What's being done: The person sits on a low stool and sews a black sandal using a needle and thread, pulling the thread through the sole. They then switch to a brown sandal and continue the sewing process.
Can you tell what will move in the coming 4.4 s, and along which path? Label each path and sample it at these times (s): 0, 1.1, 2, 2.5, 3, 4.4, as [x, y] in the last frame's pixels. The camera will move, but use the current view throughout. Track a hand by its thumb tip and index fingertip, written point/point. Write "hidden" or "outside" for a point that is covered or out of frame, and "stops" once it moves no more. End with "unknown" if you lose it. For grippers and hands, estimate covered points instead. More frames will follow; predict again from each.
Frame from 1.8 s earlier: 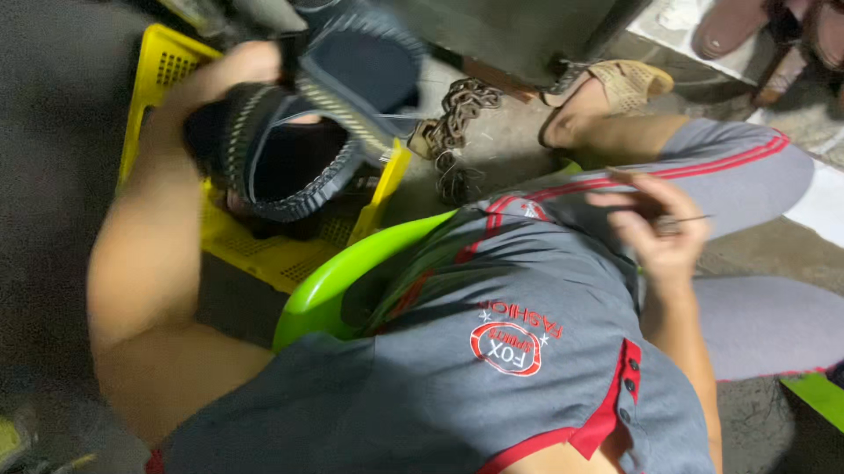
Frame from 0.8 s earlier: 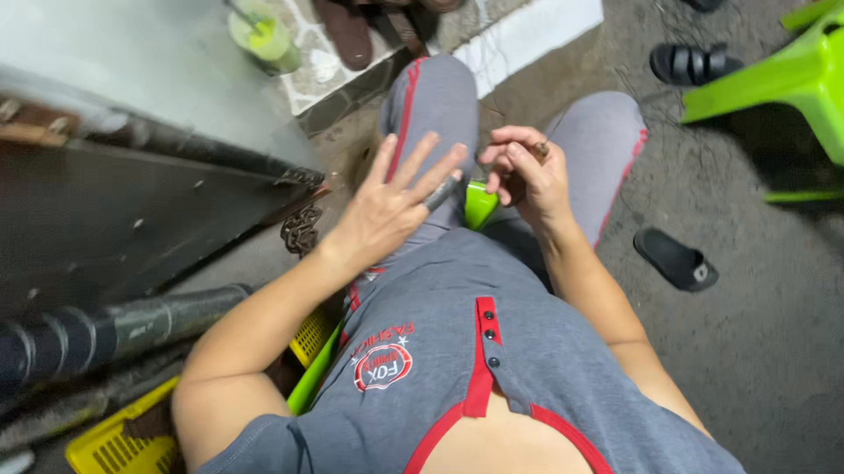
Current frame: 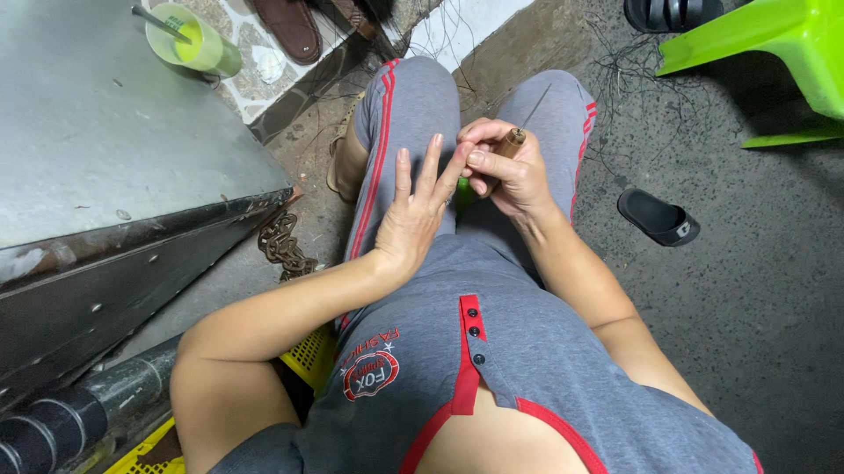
brown sandal: hidden hidden outside outside hidden [546, 228]
wooden-handled sewing awl: [506, 147] [512, 142] [538, 130] [546, 132] [579, 127] [594, 167]
left hand: [434, 190]/[465, 154] [426, 185]/[461, 149] [443, 71]/[443, 10] outside unknown
right hand: [468, 154]/[469, 137] [477, 152]/[473, 131] [518, 114]/[510, 100] [518, 127]/[508, 112] [546, 114]/[544, 100] [564, 193]/[551, 169]

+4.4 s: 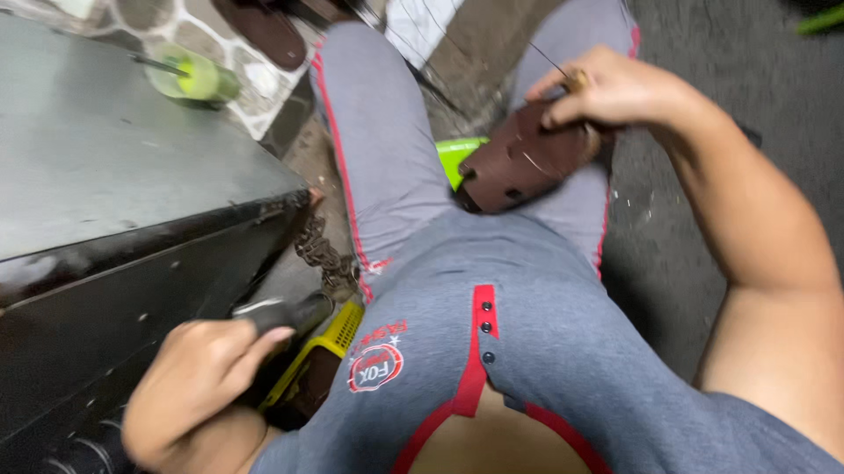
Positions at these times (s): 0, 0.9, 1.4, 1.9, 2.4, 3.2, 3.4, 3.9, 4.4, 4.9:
brown sandal: [525, 158] [469, 140] [456, 127] [466, 121] [469, 118] [465, 112] [466, 113] [464, 114] [468, 115] [459, 123]
wooden-handled sewing awl: [575, 83] [478, 52] [540, 134] [531, 135] [537, 131] [535, 128] [534, 122] [523, 126] [525, 129] [518, 133]
black sewing thread: hidden hidden [427, 221] [427, 221] [427, 221] [459, 177] [468, 166] [489, 137] [485, 130] [475, 134]
left hand: [287, 337]/[234, 361] [305, 356]/[305, 345] [477, 102]/[482, 62] [502, 97]/[503, 64] [512, 95]/[509, 64] [517, 98]/[503, 70] [515, 95]/[502, 68] [481, 164]/[467, 175] [473, 157]/[473, 170] [476, 169]/[473, 155]
right hand: [547, 120]/[531, 100] [458, 73]/[489, 78] [530, 142]/[521, 103] [528, 151]/[513, 115] [535, 146]/[518, 110] [537, 138]/[516, 112] [526, 134]/[511, 109] [516, 135]/[497, 116] [516, 138]/[501, 109] [511, 140]/[495, 114]

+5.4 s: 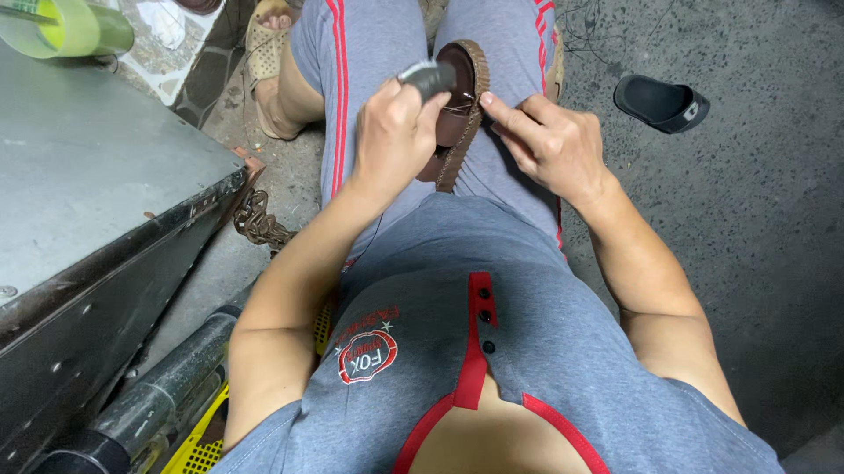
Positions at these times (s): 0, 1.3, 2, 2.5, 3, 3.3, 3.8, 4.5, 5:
wooden-handled sewing awl: [512, 116] [510, 119] [511, 119] [511, 118] [508, 116] [507, 112] [513, 112] [573, 140] [531, 131]
black sewing thread: [452, 111] [454, 100] [456, 98] [410, 153] [393, 182] [392, 182] [364, 94] [506, 116] [484, 114]
left hand: [443, 99]/[437, 92] [457, 105]/[433, 106] [464, 115]/[451, 119] [359, 82]/[353, 76] [444, 118]/[432, 113] [457, 116]/[464, 107] [457, 93]/[437, 97] [465, 92]/[452, 74] [437, 133]/[437, 116]
right hand: [501, 124]/[486, 96] [492, 124]/[490, 98] [492, 123]/[489, 96] [493, 123]/[491, 98] [493, 122]/[486, 96] [496, 117]/[485, 94] [497, 116]/[487, 97] [584, 161]/[554, 122] [493, 134]/[500, 124]

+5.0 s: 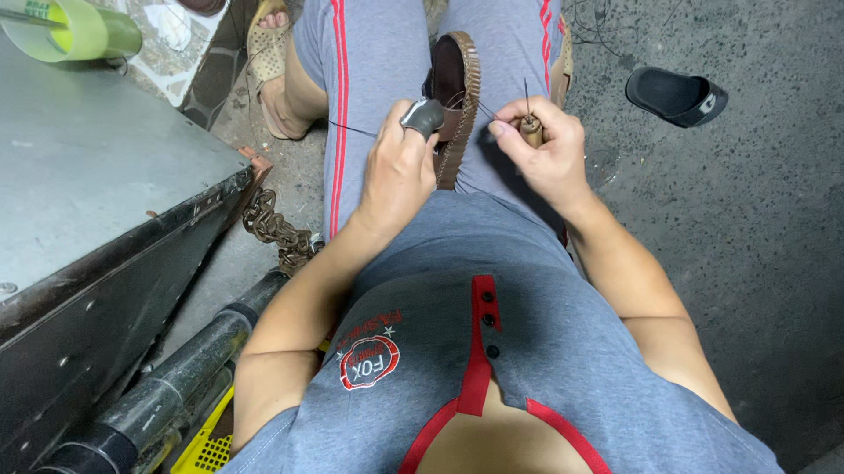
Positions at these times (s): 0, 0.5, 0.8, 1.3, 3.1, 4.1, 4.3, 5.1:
wooden-handled sewing awl: [530, 128] [506, 150] [487, 168] [488, 131] [525, 92] [516, 113] [521, 111] [522, 99]
black sewing thread: [484, 111] [440, 97] [415, 105] [388, 111] [443, 71] [447, 96] [452, 96] [458, 89]
left hand: [432, 132]/[431, 114] [414, 145]/[419, 143] [458, 138]/[458, 135] [442, 121]/[442, 129] outside/[399, 17] [459, 76]/[441, 37] [482, 76]/[460, 36] [479, 70]/[443, 40]
right hand: [491, 131]/[498, 121] [467, 151]/[471, 145] [465, 162]/[461, 157] [489, 149]/[480, 125] [481, 110]/[488, 109] [519, 131]/[494, 90] [525, 127]/[497, 88] [513, 112]/[496, 80]

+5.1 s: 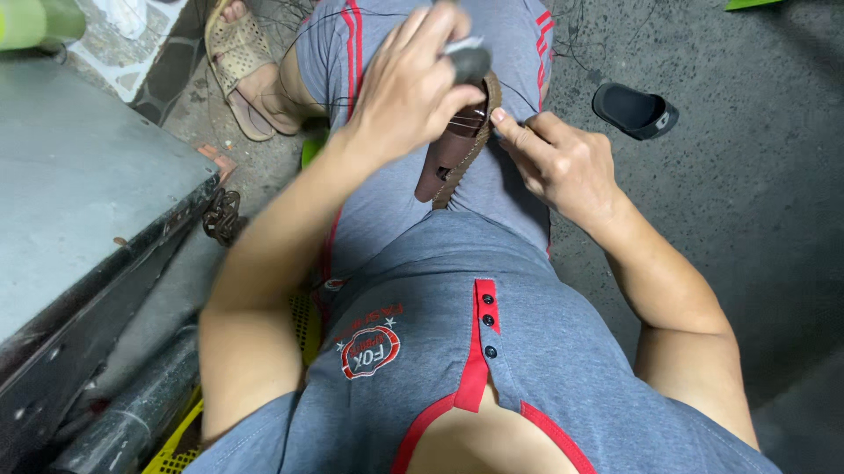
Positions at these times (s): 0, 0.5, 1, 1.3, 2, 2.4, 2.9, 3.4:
brown sandal: [458, 140] [458, 154] [479, 146] [491, 154] [493, 164] [504, 162] stops
wooden-handled sewing awl: [521, 132] [519, 133] [524, 135] [533, 143] [536, 159] [493, 150] [526, 139] [505, 160]
black sewing thread: [463, 121] [365, 115] [362, 109] [366, 107] [493, 141] [453, 137] [457, 136] [471, 159]
left hand: [485, 104]/[451, 73] [478, 153]/[483, 147] [462, 128]/[456, 118] [468, 121]/[468, 96] [455, 128]/[429, 140] [441, 144]/[435, 133] [437, 144]/[437, 132] [475, 147]/[475, 157]
right hand: [510, 142]/[498, 112] [507, 144]/[493, 113] [505, 143]/[495, 114] [530, 161]/[504, 122] [499, 150]/[505, 145] [492, 159]/[487, 152] [491, 147]/[499, 131] [475, 165]/[478, 161]

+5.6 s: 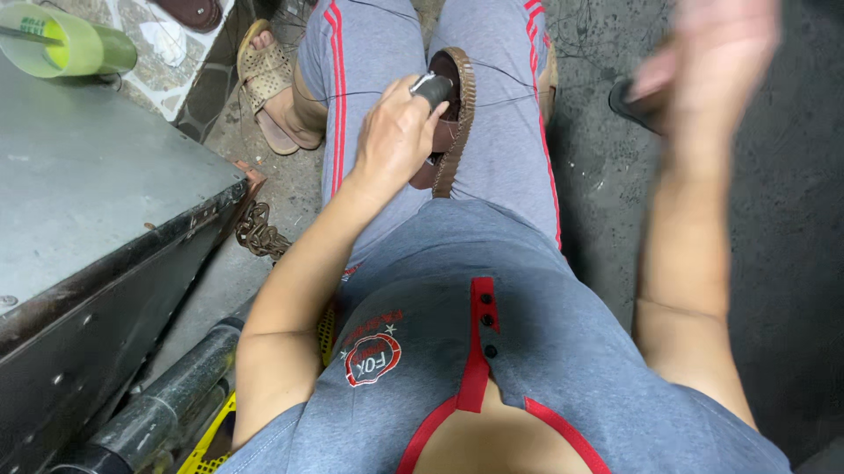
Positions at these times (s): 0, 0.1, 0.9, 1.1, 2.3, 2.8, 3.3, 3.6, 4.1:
wooden-handled sewing awl: hidden [548, 92] [521, 99] [524, 94] [526, 126] [521, 118] [536, 110] [524, 108] [515, 107]
black sewing thread: [504, 101] [489, 102] [457, 85] [456, 86] [449, 111] [453, 107] [457, 106] [457, 105] [353, 104]
left hand: [443, 105]/[432, 91] [445, 100]/[427, 97] outside unknown
right hand: [719, 10]/[685, 28] [526, 85]/[532, 49] [479, 110]/[490, 115] [481, 114]/[492, 115] [527, 142]/[510, 105] [523, 134]/[496, 97] [534, 131]/[501, 94] [517, 129]/[498, 90] [505, 120]/[490, 98]

